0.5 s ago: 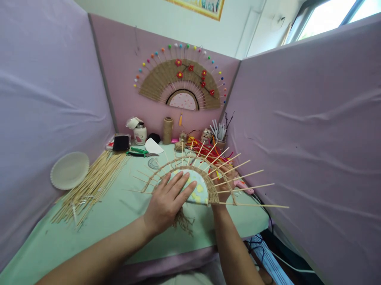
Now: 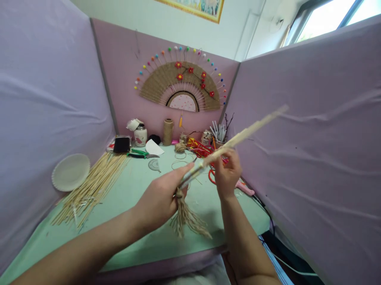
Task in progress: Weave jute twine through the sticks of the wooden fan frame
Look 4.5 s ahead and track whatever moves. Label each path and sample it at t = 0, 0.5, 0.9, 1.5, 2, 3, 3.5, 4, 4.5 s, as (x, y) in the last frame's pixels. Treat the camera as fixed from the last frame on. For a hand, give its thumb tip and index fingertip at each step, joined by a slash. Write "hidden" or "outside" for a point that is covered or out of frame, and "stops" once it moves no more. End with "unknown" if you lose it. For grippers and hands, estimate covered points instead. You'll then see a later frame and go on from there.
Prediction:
wooden stick fan frame: (205, 162) (185, 187) (182, 195) (183, 197) (183, 197) (182, 196) (181, 197) (185, 199) (190, 200)
pink hot glue gun: (245, 188) (245, 188) (245, 188) (245, 188) (234, 181) (230, 184) (202, 181) (197, 176) (201, 175)
jute twine strand: (210, 168) (202, 197) (196, 197) (199, 200) (203, 203) (203, 203) (203, 203) (204, 199) (206, 195)
left hand: (184, 186)/(195, 165) (175, 180)/(177, 173) (173, 190)/(175, 185) (175, 193)/(176, 189) (174, 193)/(175, 191) (173, 193)/(174, 190) (173, 193)/(174, 187) (176, 195)/(177, 189) (181, 201)/(183, 190)
right hand: (217, 154)/(215, 152) (197, 164)/(196, 167) (193, 177)/(192, 179) (193, 179)/(193, 182) (240, 184)/(240, 182) (239, 187)/(232, 188) (209, 183)/(210, 185) (203, 178)/(207, 177) (205, 176)/(212, 173)

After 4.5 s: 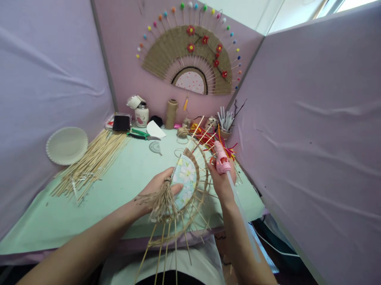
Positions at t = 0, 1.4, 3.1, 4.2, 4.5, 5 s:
wooden stick fan frame: (193, 184) (207, 164) (191, 153) (213, 154) (231, 143) (218, 151)
pink hot glue gun: (221, 160) hidden hidden hidden (274, 143) (262, 133)
jute twine strand: (208, 180) hidden hidden hidden (216, 189) (217, 188)
left hand: (184, 185)/(185, 174) (199, 191)/(219, 179) (180, 172)/(195, 161) (188, 172)/(206, 157) (205, 163)/(219, 143) (205, 159)/(208, 142)

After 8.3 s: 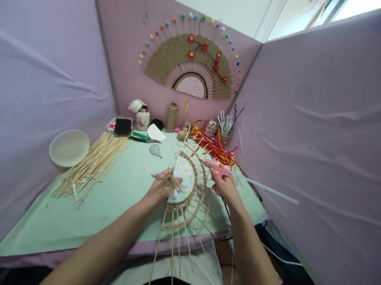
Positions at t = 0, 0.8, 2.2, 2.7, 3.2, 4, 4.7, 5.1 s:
wooden stick fan frame: (192, 182) (192, 182) (187, 178) (179, 172) (182, 180) (183, 184) stops
pink hot glue gun: (220, 169) (220, 170) hidden (235, 181) (238, 187) stops
jute twine strand: (204, 198) (204, 198) (204, 198) (204, 198) (204, 198) (194, 180) (198, 189) (196, 185)
left hand: (184, 179)/(184, 171) (184, 180)/(183, 172) (179, 174)/(178, 167) (167, 168)/(170, 163) (171, 175)/(173, 170) (172, 178)/(173, 172) (173, 179)/(174, 172) (174, 180)/(174, 175)

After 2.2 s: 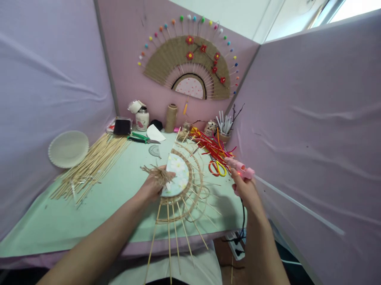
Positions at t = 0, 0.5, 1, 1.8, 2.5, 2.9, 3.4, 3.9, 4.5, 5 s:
wooden stick fan frame: (186, 178) (178, 173) (181, 180) (182, 184) (183, 184) (183, 185) (183, 186) (187, 186) (187, 179) (176, 153)
jute twine strand: (203, 192) (203, 192) (203, 192) (192, 179) (196, 189) (194, 185) (196, 184) (200, 183) (197, 201) (189, 194)
left hand: (178, 174)/(178, 167) (167, 169)/(169, 164) (171, 175)/(172, 170) (171, 178)/(173, 172) (172, 179)/(173, 172) (173, 180)/(173, 175) (174, 181)/(174, 175) (175, 181)/(176, 172) (176, 174)/(176, 167) (164, 150)/(166, 144)

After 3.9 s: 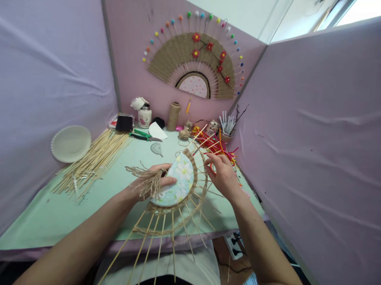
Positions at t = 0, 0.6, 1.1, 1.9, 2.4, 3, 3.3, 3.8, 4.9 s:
wooden stick fan frame: (189, 185) (190, 179) (180, 152) (176, 117) (179, 121) (172, 127) (174, 132) (173, 127) (183, 156)
jute twine strand: (206, 184) (203, 201) (192, 193) (186, 148) (202, 176) (202, 178) (203, 181) (203, 179) (203, 172)
left hand: (178, 180)/(179, 171) (179, 173)/(179, 166) (168, 148)/(169, 142) (156, 125)/(151, 108) (155, 131)/(157, 120) (154, 131)/(151, 120) (155, 136)/(153, 123) (153, 131)/(151, 121) (163, 156)/(168, 151)
right hand: (209, 165)/(204, 154) (213, 164)/(214, 151) (225, 149)/(219, 153) (179, 160)/(179, 154) (216, 154)/(215, 156) (221, 157)/(220, 159) (231, 161)/(231, 164) (230, 160)/(229, 163) (197, 156)/(196, 156)

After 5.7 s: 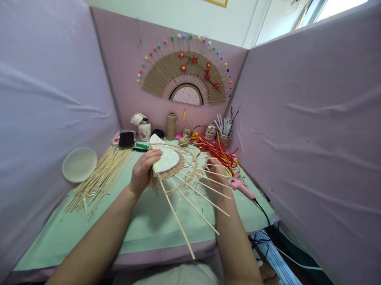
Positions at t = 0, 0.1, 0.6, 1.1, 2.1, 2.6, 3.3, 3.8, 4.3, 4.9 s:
wooden stick fan frame: (176, 162) (175, 163) (165, 150) (168, 151) (182, 151) (169, 149) (166, 151) (168, 152) (168, 153) (163, 150)
jute twine strand: (201, 183) (201, 184) (201, 183) (198, 172) (202, 176) (202, 176) (184, 193) (183, 194) (182, 194) (189, 188)
left hand: (157, 163)/(161, 159) (156, 163)/(161, 159) (148, 159)/(153, 155) (160, 163)/(166, 159) (186, 172)/(188, 180) (172, 163)/(172, 157) (167, 163)/(165, 155) (168, 165)/(167, 156) (168, 165)/(167, 157) (163, 162)/(163, 154)

